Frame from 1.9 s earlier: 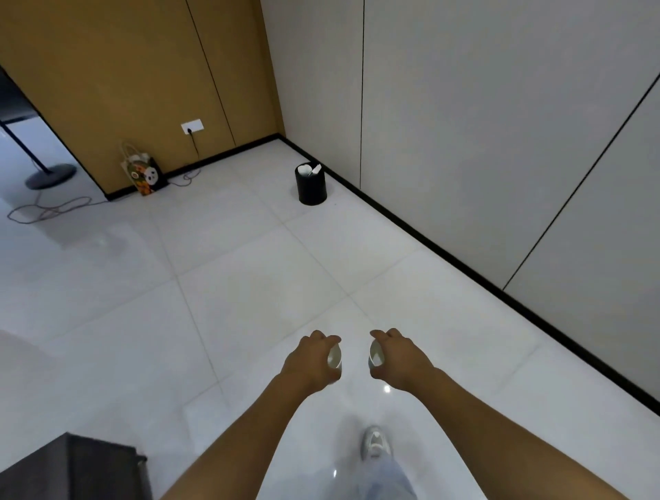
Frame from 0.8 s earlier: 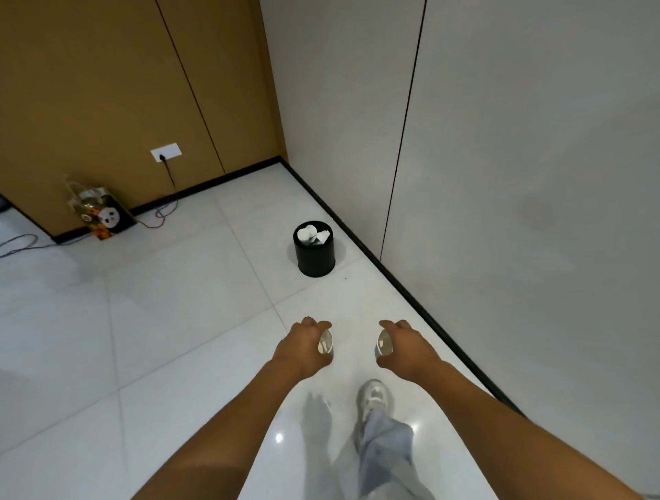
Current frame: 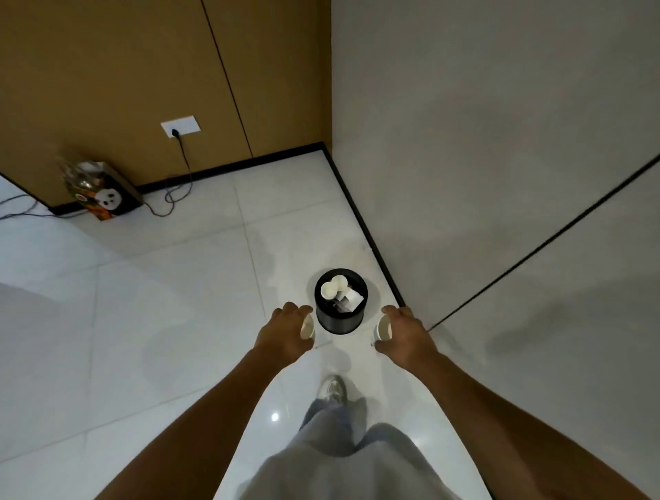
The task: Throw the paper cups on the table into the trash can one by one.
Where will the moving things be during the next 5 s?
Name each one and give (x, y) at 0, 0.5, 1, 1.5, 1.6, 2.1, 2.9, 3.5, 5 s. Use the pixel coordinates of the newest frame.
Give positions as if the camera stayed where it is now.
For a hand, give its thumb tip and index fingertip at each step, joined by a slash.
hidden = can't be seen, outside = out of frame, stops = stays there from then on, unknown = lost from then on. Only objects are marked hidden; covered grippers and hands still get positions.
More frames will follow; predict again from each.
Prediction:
white paper cup: (306, 327) (323, 248) (332, 266) (333, 286) (333, 287) (335, 291) (321, 257) hidden hidden
white and blue paper cup: (383, 329) (369, 244) (351, 264) (341, 280) (340, 281) (338, 282) (327, 246) hidden hidden
left hand: (314, 336)/(309, 305) (330, 253)/(323, 237) (337, 269)/(328, 258) (338, 294)/(332, 282) (338, 296)/(332, 285) (338, 295)/(331, 284) (317, 266)/(303, 259) (260, 336)/(232, 337) unknown
right hand: (375, 343)/(384, 309) (365, 252)/(368, 231) (349, 269)/(349, 254) (340, 286)/(339, 272) (339, 288)/(337, 274) (339, 291)/(334, 276) (331, 260)/(322, 244) (265, 316)/(235, 302) unknown

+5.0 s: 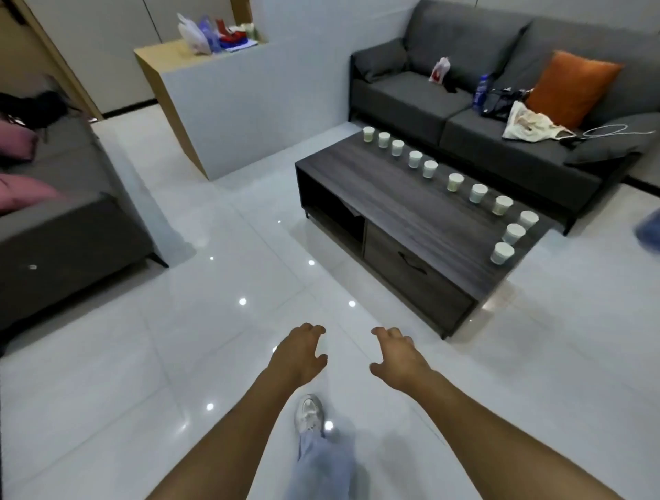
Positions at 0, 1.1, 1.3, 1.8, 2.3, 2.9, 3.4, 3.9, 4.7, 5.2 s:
left hand: (326, 351)/(323, 324) (257, 148)/(255, 144) (252, 135)/(251, 132) (248, 97)/(249, 96) (283, 72)/(287, 71) (328, 61)/(335, 62) (365, 65)/(373, 68) (386, 85)/(393, 91) (383, 128)/(383, 135) (385, 128)/(384, 134)
right hand: (373, 362)/(375, 328) (284, 150)/(288, 142) (278, 139)/(283, 134) (271, 106)/(277, 104) (299, 83)/(308, 83) (335, 74)/(346, 78) (360, 83)/(367, 89) (369, 97)/(372, 106) (377, 126)/(371, 135) (377, 125)/(373, 133)

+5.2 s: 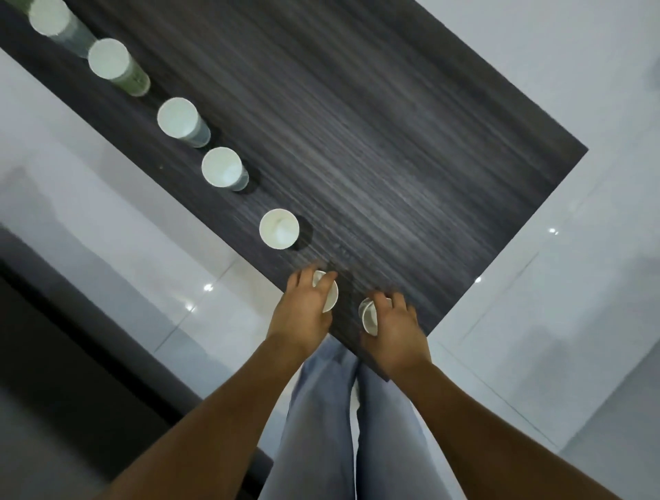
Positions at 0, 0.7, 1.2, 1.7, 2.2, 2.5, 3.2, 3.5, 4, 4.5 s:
white paper cup: (325, 291) (65, 395) outside outside outside outside outside outside outside outside
white and green paper cup: (371, 315) (127, 363) outside outside outside outside outside outside outside outside
left hand: (330, 306)/(332, 266) (80, 425)/(22, 352) outside outside outside outside outside outside outside outside
right hand: (360, 328)/(370, 288) (116, 420)/(112, 336) outside outside outside outside outside outside outside outside

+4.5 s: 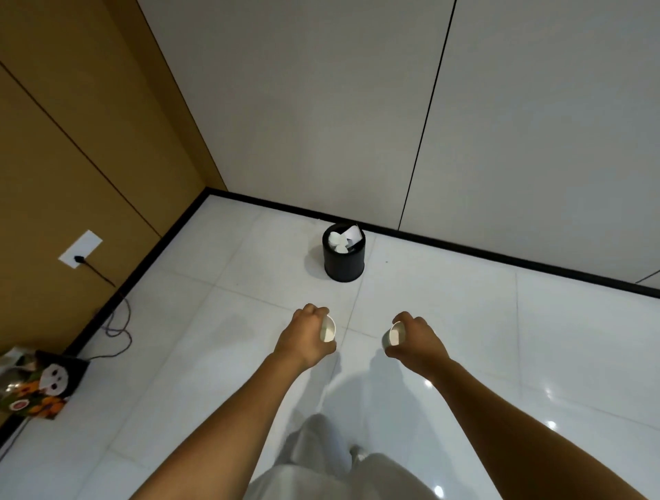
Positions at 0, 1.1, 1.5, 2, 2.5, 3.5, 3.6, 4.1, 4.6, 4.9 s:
white paper cup: (327, 329) (329, 174) (335, 187) (340, 229) (341, 239) (344, 244) (343, 243) (340, 240) (340, 240) hidden
white and green paper cup: (395, 335) (367, 165) (355, 175) (341, 226) (336, 237) (337, 237) (337, 237) (337, 237) (337, 237) hidden
left hand: (334, 339)/(326, 307) (336, 176)/(324, 173) (340, 185)/(326, 186) (347, 229)/(333, 229) (348, 239)/(335, 238) (351, 249)/(335, 244) (352, 247)/(335, 243) (336, 221)/(323, 223) (358, 230)/(341, 240) (421, 282)/(410, 305)
right hand: (386, 349)/(394, 325) (366, 167)/(362, 156) (355, 174)/(349, 168) (340, 228)/(337, 221) (333, 241)/(330, 228) (344, 227)/(339, 219) (344, 228)/(339, 220) (338, 210)/(328, 206) (355, 218)/(333, 222) (407, 267)/(383, 283)

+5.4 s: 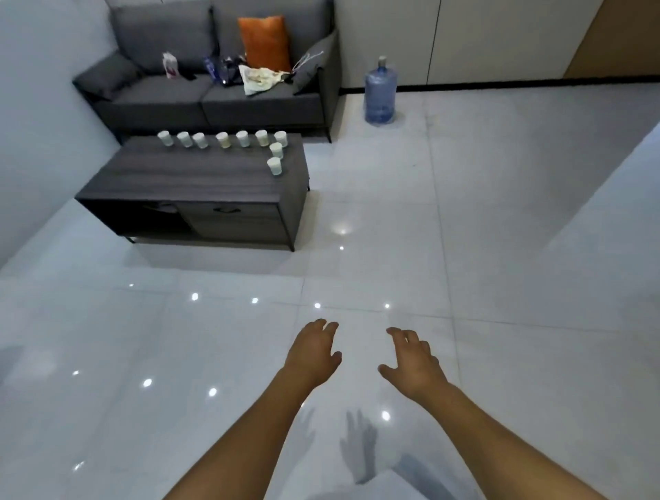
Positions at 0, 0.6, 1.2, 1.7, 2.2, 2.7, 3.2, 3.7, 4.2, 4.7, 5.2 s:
white paper cup: (274, 166) (274, 166) (274, 166) (274, 166) (274, 166) (274, 166) (279, 163) (273, 141) (283, 139) (360, 166) (394, 232)
white and blue paper cup: (276, 150) (276, 150) (276, 150) (276, 150) (276, 150) (276, 150) (278, 152) (267, 129) (269, 126) (331, 161) (349, 229)
left hand: (340, 347)/(334, 316) (341, 200)/(331, 187) (301, 134)/(295, 130) (289, 109)/(283, 109) (271, 117)/(265, 121) (269, 138)/(261, 145) (283, 161)/(271, 164) (275, 136)/(266, 142) (284, 131)/(274, 141) (357, 157)/(358, 169) (386, 219)/(400, 239)
right hand: (379, 363)/(389, 326) (362, 199)/(362, 180) (318, 130)/(317, 120) (302, 101)/(298, 95) (276, 104)/(268, 102) (271, 131)/(264, 132) (283, 152)/(272, 155) (272, 128)/(260, 134) (273, 125)/(262, 132) (335, 158)/(330, 171) (352, 224)/(356, 245)

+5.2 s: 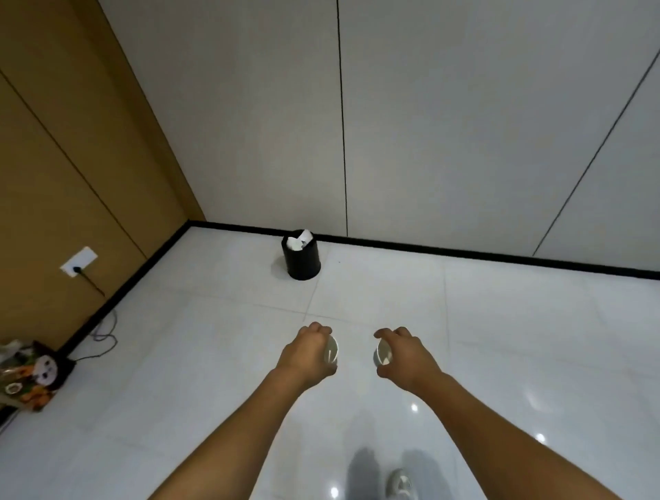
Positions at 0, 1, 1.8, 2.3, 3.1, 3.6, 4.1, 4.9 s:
white paper cup: (330, 349) (312, 176) (300, 162) (282, 169) (289, 200) (297, 233) (300, 240) (293, 239)
white and blue paper cup: (383, 353) (342, 173) (318, 148) (296, 154) (289, 191) (293, 228) (293, 238) (291, 232)
left hand: (336, 360)/(329, 327) (317, 179)/(310, 170) (306, 161)/(294, 159) (286, 166)/(274, 168) (292, 198)/(280, 203) (301, 230)/(291, 235) (305, 238)/(296, 241) (298, 237)/(288, 239)
right hand: (379, 367)/(375, 332) (339, 181)/(336, 170) (320, 153)/(312, 149) (299, 156)/(290, 155) (291, 192)/(282, 193) (296, 229)/(288, 229) (295, 241)/(286, 237) (296, 230)/(289, 229)

